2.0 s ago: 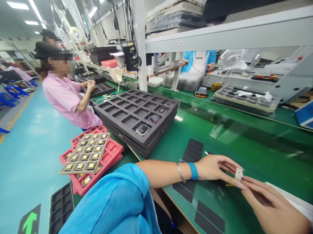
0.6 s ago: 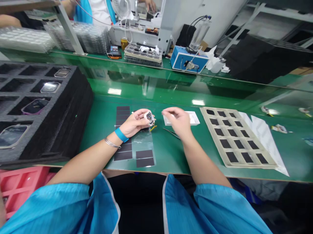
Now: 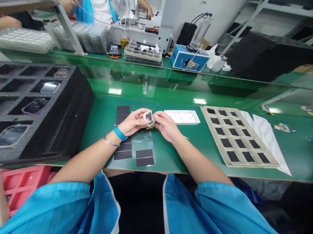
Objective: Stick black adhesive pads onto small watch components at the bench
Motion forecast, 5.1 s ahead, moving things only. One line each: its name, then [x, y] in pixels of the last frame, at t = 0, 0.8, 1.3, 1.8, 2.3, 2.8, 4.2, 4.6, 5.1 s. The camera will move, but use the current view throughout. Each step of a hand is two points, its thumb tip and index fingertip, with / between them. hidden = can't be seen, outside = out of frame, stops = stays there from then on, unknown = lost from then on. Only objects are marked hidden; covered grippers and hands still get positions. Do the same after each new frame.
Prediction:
white watch component with yellow-taped battery: [149, 119] [151, 124] [143, 118] [141, 118] [142, 119] [146, 122] [149, 120] [147, 124] [146, 119]
left hand: [149, 122]/[149, 112] [152, 124]/[153, 119] [148, 119]/[147, 116] [144, 118]/[143, 114] [145, 118]/[142, 114] [150, 122]/[151, 118] [151, 125]/[154, 116] [150, 121]/[153, 118] [148, 117]/[151, 113]
right hand: [152, 118]/[153, 117] [154, 118]/[152, 113] [152, 116]/[151, 113] [149, 125]/[147, 126] [149, 123]/[149, 125] [147, 123]/[153, 121] [152, 116]/[153, 117] [151, 118]/[150, 119] [148, 122]/[146, 121]

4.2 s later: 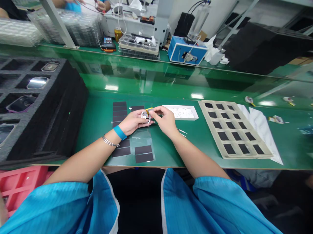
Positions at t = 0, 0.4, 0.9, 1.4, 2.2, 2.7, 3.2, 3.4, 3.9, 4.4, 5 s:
white watch component with yellow-taped battery: [146, 116] [145, 120] [144, 115] [145, 113] [148, 117] [148, 118] [148, 118] [147, 118] [147, 118] [146, 116] [138, 107]
left hand: [149, 121]/[151, 112] [148, 117]/[151, 114] [145, 112]/[148, 109] [148, 111]/[150, 111] [151, 118]/[154, 117] [152, 120]/[153, 119] [152, 119]/[153, 119] [152, 119]/[153, 119] [152, 119]/[152, 118] [147, 117]/[151, 109] [143, 113]/[141, 100]
right hand: [150, 111]/[151, 112] [149, 113]/[147, 114] [145, 117]/[143, 117] [143, 118]/[148, 109] [143, 124]/[144, 108] [142, 125]/[141, 112] [141, 125]/[140, 113] [141, 125]/[140, 113] [141, 125]/[141, 112] [142, 123]/[147, 104] [142, 121]/[146, 105]

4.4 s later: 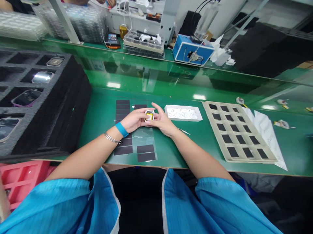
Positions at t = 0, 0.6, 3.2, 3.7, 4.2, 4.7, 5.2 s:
white watch component with yellow-taped battery: [149, 115] [142, 106] hidden hidden hidden hidden hidden
white watch component with yellow-taped battery: [241, 101] [241, 101] [242, 94] [230, 90] [204, 72] [146, 112] [147, 111]
left hand: [150, 116]/[154, 109] [146, 112]/[145, 99] unknown
right hand: [146, 122]/[150, 103] [146, 120]/[150, 104] [234, 90]/[236, 87] [225, 93]/[229, 90] [183, 85]/[193, 71] [147, 116]/[146, 111] [148, 117]/[147, 115]

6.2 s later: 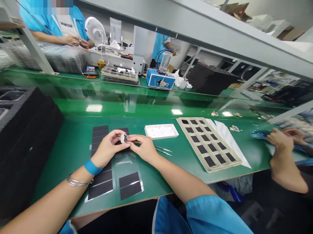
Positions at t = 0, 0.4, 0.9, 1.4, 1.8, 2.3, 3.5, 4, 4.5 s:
right hand: [128, 143]/[125, 142] [130, 145]/[128, 144] [151, 127]/[149, 128] [158, 127]/[156, 127] [159, 126]/[155, 126] [154, 123]/[152, 125] [131, 137]/[127, 134] stops

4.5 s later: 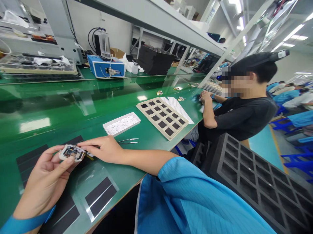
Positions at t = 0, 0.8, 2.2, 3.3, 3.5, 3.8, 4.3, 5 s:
white watch component with yellow-taped battery: [73, 153] [72, 154] [72, 154] [74, 154] [73, 154] [61, 153] [67, 154] [84, 160]
left hand: [78, 156]/[66, 147] [78, 156]/[67, 148] [81, 163]/[65, 146] [81, 159]/[67, 148] [79, 157]/[68, 147] [66, 153]/[57, 147] [72, 154]/[68, 145] [87, 157]/[83, 151]
right hand: [82, 147]/[74, 146] [81, 151]/[72, 150] [76, 150]/[75, 146] [81, 151]/[76, 148] [81, 151]/[74, 150] [72, 163]/[68, 154] [81, 150]/[78, 145] [75, 153]/[73, 150]

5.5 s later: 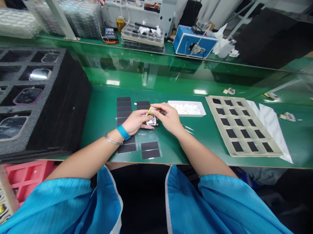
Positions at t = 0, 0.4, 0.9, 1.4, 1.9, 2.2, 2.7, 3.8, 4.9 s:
white watch component with yellow-taped battery: [151, 119] [149, 117] [148, 117] [140, 107] [142, 112] [143, 112] [145, 111] [147, 119] [149, 118]
left hand: [155, 117]/[156, 113] [153, 114]/[151, 110] [152, 115]/[152, 110] [142, 106]/[143, 102] [143, 108]/[145, 105] [145, 109]/[147, 105] [147, 114]/[148, 106] [150, 116]/[153, 113] [153, 120]/[155, 113]
right hand: [152, 110]/[150, 106] [153, 112]/[156, 110] [152, 112]/[153, 106] [155, 111]/[153, 109] [149, 118]/[148, 118] [147, 116]/[147, 119] [148, 115]/[149, 118] [148, 120]/[155, 114] [152, 112]/[151, 112]

